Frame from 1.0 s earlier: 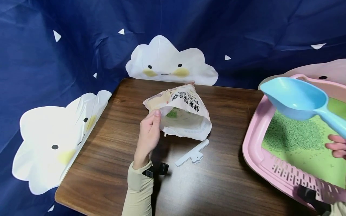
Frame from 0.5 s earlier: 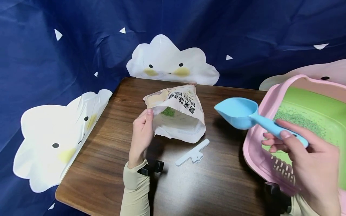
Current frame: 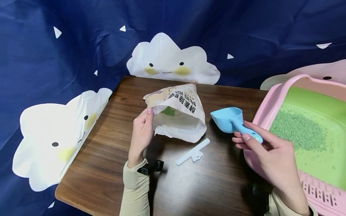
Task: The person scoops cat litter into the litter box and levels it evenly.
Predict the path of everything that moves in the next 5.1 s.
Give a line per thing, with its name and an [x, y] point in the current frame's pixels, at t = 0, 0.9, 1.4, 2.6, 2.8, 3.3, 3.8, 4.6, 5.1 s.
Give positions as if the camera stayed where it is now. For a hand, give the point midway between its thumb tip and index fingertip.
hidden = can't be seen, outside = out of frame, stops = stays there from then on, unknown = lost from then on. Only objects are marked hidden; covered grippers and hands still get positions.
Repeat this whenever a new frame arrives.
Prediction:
light blue plastic scoop: [234, 122] [221, 126] [217, 124] [209, 123] [210, 124] [218, 127] [219, 126] [217, 126] [206, 111]
left hand: [160, 109] [159, 116] [159, 116] [159, 116] [156, 119] [157, 119] [157, 119] [160, 117] [160, 115]
right hand: [248, 131] [228, 130] [223, 132] [221, 140] [220, 141] [220, 145] [221, 145] [223, 139] [222, 126]

